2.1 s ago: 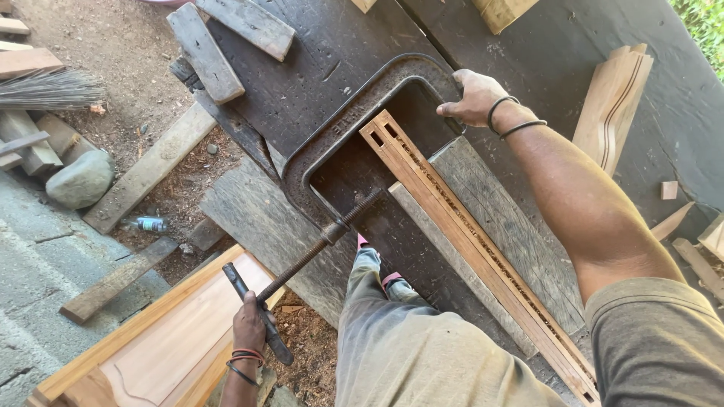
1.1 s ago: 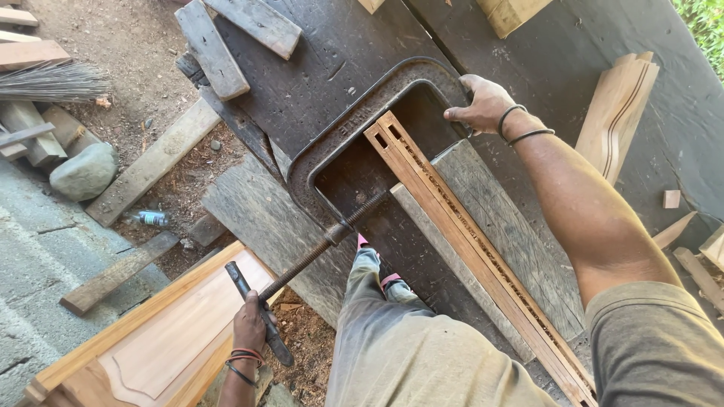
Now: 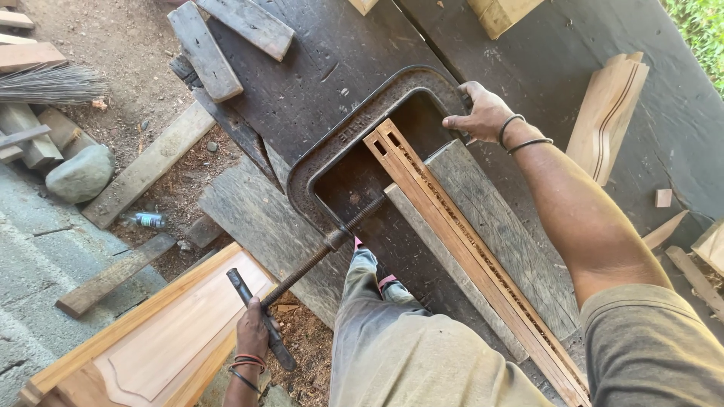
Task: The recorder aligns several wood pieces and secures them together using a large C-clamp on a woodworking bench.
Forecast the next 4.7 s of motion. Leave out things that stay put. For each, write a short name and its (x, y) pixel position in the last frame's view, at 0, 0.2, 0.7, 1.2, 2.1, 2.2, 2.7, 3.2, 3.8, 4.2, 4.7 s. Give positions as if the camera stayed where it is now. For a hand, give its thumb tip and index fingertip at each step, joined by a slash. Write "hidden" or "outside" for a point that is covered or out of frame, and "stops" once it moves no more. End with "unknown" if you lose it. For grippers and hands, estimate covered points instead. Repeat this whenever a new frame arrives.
large metal C-clamp: (347, 132) (349, 132) (357, 135) (365, 137) (371, 151) (370, 152) (370, 155) (370, 154) (371, 153) (369, 148) (370, 145)
pair of mortised orange wood rails: (481, 268) (480, 269) (485, 275) (493, 279) (498, 291) (498, 292) (500, 294) (502, 295) (501, 301) stops
left hand: (253, 299)/(269, 313) (254, 298)/(270, 312) (260, 300)/(275, 314) (265, 300)/(280, 314) (271, 310)/(283, 324) (271, 310)/(283, 326) (273, 313)/(286, 328) (273, 312)/(288, 326) (272, 302)/(282, 306) stops
right hand: (445, 125)/(458, 91) (446, 124)/(459, 91) (452, 130)/(466, 94) (460, 130)/(476, 98) (466, 143)/(480, 116) (466, 144)/(480, 117) (466, 147)/(479, 119) (465, 148)/(481, 124) (474, 149)/(487, 125) (440, 201)/(498, 148) (436, 202)/(491, 153)

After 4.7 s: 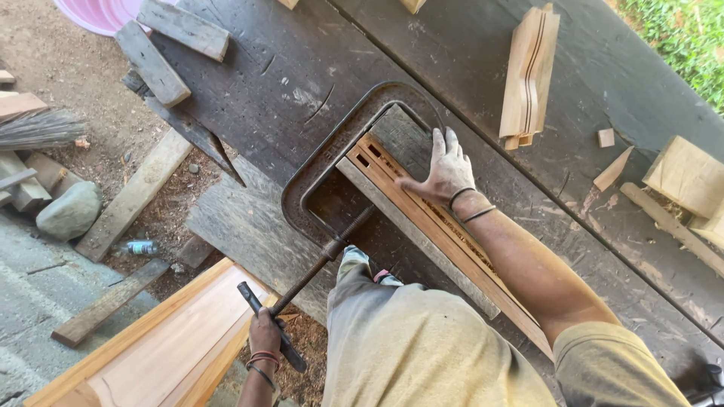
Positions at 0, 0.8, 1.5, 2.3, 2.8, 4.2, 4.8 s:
left hand: (262, 308)/(274, 311) (266, 305)/(277, 316) (278, 323)/(261, 303) (246, 320)/(245, 325) (270, 325)/(259, 311) (248, 312)/(271, 326) (260, 318)/(261, 320)

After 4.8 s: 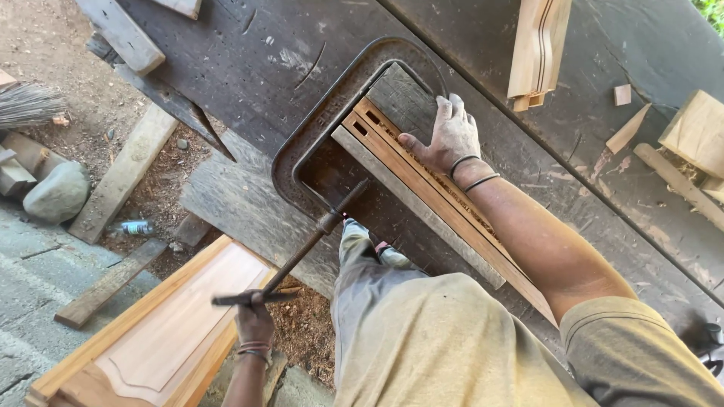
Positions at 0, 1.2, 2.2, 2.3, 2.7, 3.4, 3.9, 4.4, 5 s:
large metal C-clamp: (326, 109) (331, 112) (331, 112) (332, 112) (333, 116) (334, 116) (331, 118) stops
left hand: (260, 292)/(261, 293) (234, 299)/(281, 308) (209, 307)/(243, 282) (222, 312)/(250, 297) (248, 269)/(282, 298) (267, 291)/(251, 293) (242, 304)/(252, 301) (266, 263)/(292, 301) (277, 287)/(235, 290)

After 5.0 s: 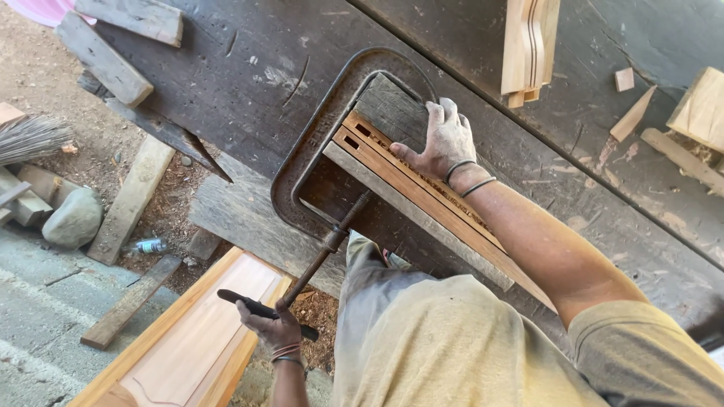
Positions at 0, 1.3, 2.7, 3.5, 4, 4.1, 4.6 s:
left hand: (279, 296)/(238, 304) (271, 277)/(290, 316) (237, 302)/(257, 294) (254, 266)/(289, 301) (277, 279)/(264, 284) (276, 282)/(249, 286) (240, 288)/(260, 288)

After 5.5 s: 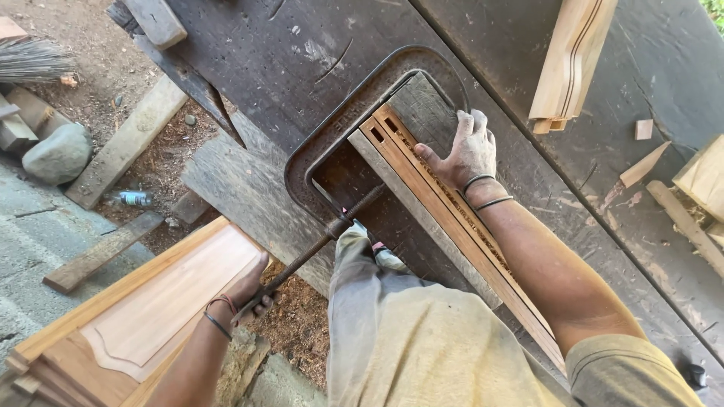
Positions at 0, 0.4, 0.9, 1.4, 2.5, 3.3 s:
left hand: (264, 260)/(273, 296) (276, 272)/(269, 293) (259, 284)/(260, 282) (196, 283)/(226, 273) (274, 276)/(271, 306) (270, 290)/(251, 288)

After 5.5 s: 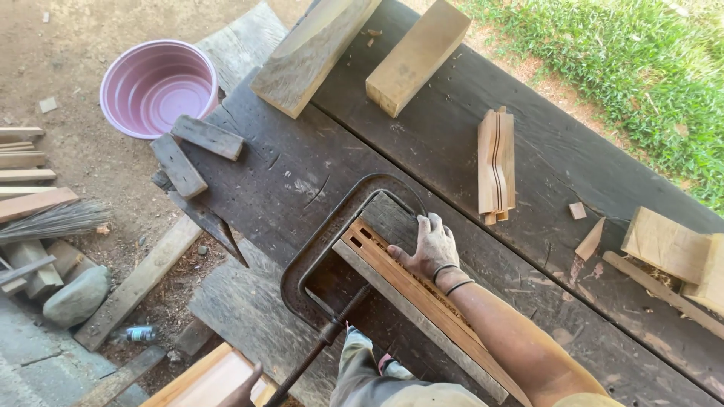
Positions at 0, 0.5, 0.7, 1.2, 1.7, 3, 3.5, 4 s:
large metal C-clamp: hidden (325, 229) (326, 229) (324, 226) (327, 228) (319, 212) stops
right hand: (389, 250)/(424, 215) (387, 247)/(421, 215) (389, 248)/(423, 216) (388, 249)/(422, 218) (389, 251)/(422, 220) (382, 232)/(414, 199) stops

